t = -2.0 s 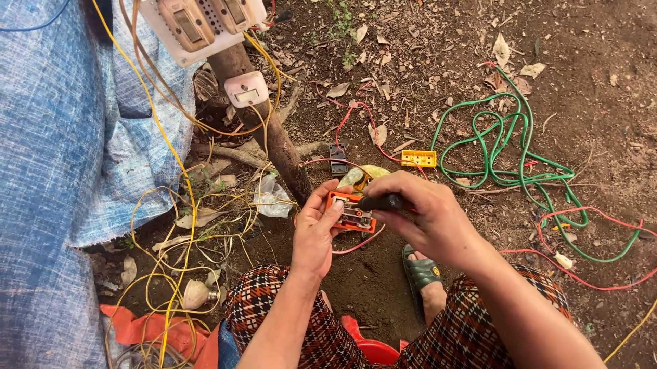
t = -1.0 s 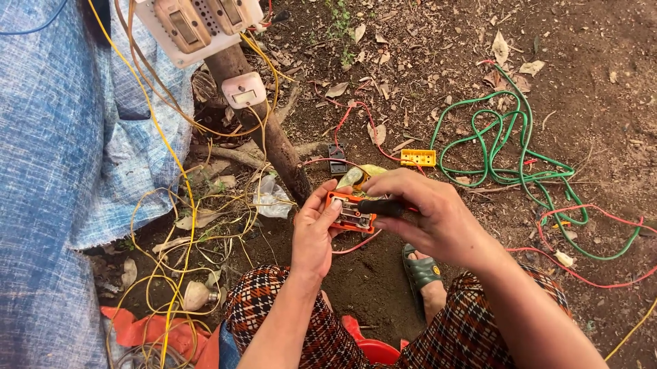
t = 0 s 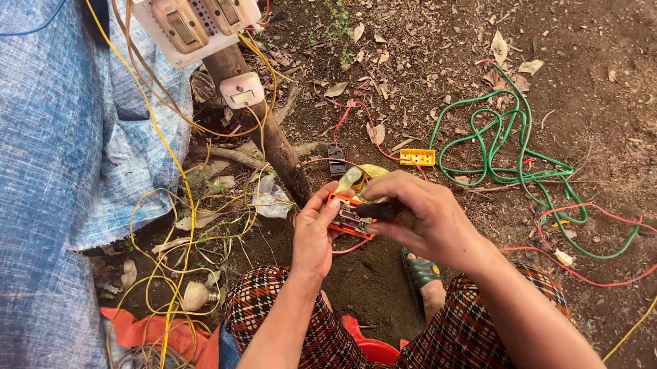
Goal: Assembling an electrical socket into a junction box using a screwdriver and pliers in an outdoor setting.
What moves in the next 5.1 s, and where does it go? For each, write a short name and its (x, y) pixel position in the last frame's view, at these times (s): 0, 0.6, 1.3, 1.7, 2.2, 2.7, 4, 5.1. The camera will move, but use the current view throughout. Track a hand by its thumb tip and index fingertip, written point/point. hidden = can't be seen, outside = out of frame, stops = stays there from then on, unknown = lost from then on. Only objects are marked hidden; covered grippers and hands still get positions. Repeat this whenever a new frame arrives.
black-handled screwdriver: (376, 210) (376, 217) (408, 194) (384, 206) (377, 213) (377, 210) (372, 212) (370, 211)
left hand: (334, 201)/(335, 185) (343, 207)/(337, 186) (343, 204)/(335, 180) (342, 203)/(334, 179) (341, 204)/(334, 180) (341, 204)/(332, 181) (344, 205)/(334, 181) (350, 210)/(341, 185)
right hand: (372, 224)/(369, 198) (368, 230)/(358, 211) (396, 204)/(395, 185) (372, 215)/(375, 200) (364, 227)/(365, 210) (373, 222)/(377, 203) (371, 226)/(378, 205) (369, 218)/(370, 201)

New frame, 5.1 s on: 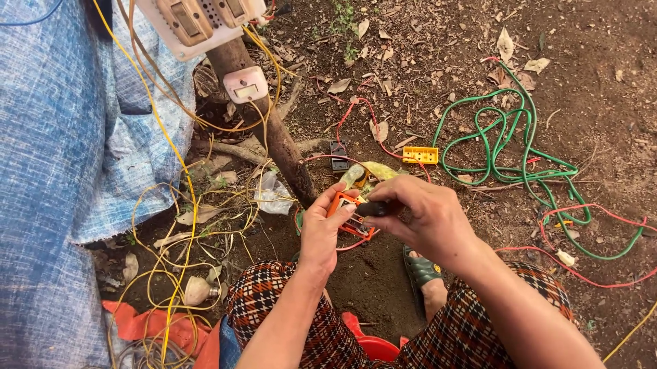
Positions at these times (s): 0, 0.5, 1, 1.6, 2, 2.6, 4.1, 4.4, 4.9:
orange electrical socket: (351, 216) (349, 215) (344, 210) (348, 209) (347, 211) (354, 212) (345, 208) (347, 212) (326, 208)
black-handled screwdriver: (374, 209) (371, 209) (366, 209) (368, 204) (371, 210) (402, 210) (386, 207) (403, 195) (422, 174)
left hand: (352, 207)/(343, 183) (347, 204)/(338, 181) (342, 199)/(333, 177) (338, 194)/(334, 176) (336, 192)/(336, 176) (334, 192)/(338, 177) (337, 197)/(332, 178) (334, 197)/(333, 180) (304, 196)/(313, 180)
right hand: (372, 216)/(374, 199) (367, 220)/(371, 200) (360, 217)/(367, 201) (361, 209)/(368, 192) (362, 217)/(360, 203) (388, 214)/(400, 200) (375, 210)/(388, 201) (392, 198)/(407, 190) (412, 179)/(430, 172)

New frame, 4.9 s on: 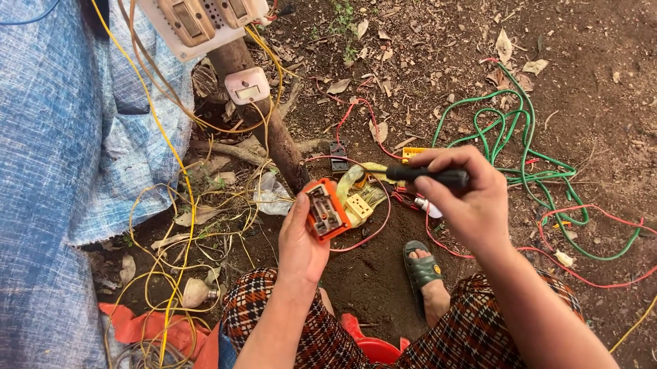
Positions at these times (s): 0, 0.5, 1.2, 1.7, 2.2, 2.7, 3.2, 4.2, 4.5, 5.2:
orange electrical socket: (324, 209) (319, 245) (316, 297) (314, 276) (330, 226) (335, 221) (316, 220) (324, 224) stops
black-handled screwdriver: (421, 175) (389, 189) hidden hidden hidden hidden hidden hidden hidden hidden
red and black pliers: (407, 199) (407, 199) (429, 174) (433, 178) (408, 170) (472, 144) (338, 203) (335, 181) (352, 178) (376, 169)
left hand: (303, 197)/(311, 181) (316, 239)/(319, 208) (293, 293)/(314, 254) (297, 268)/(313, 237) (315, 213)/(325, 193) (311, 206)/(330, 184) (299, 202)/(318, 184) (320, 208)/(328, 188) (323, 209)/(328, 189) (324, 210)/(330, 194)
right hand: (411, 180)/(429, 174) (394, 196)/(394, 193) (435, 194)/(444, 182) (438, 196)/(443, 189) (429, 184)/(431, 186) (504, 195)/(502, 148) (417, 246)/(402, 229) (394, 230)/(389, 210) stops

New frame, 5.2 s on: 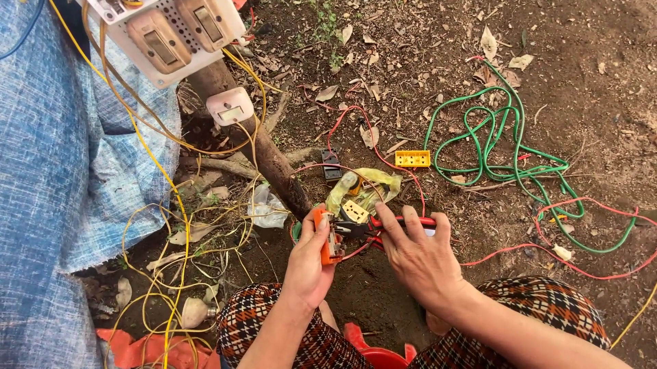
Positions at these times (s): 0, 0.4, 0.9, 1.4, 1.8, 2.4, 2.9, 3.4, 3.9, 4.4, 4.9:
right hand: (395, 240)/(390, 220) (399, 246)/(397, 231) (399, 245)/(395, 227) (394, 244)/(393, 227) (394, 244)/(394, 229) (393, 244)/(390, 226) (394, 245)/(393, 229) (399, 246)/(397, 230) (398, 250)/(399, 235) (395, 245)/(398, 232) (397, 246)/(396, 230)

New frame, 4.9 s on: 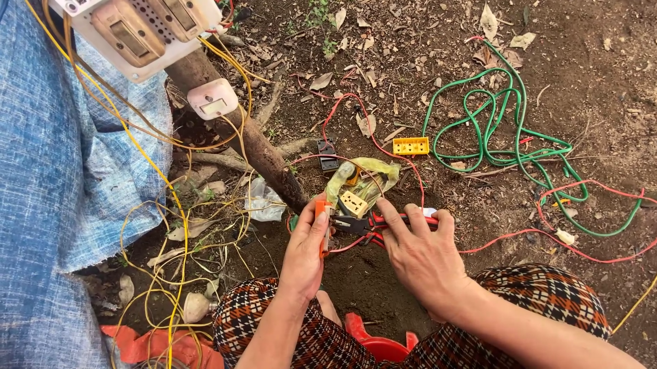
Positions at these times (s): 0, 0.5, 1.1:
left hand: (324, 216)/(328, 196) (330, 218)/(330, 196) (298, 204)/(313, 184)

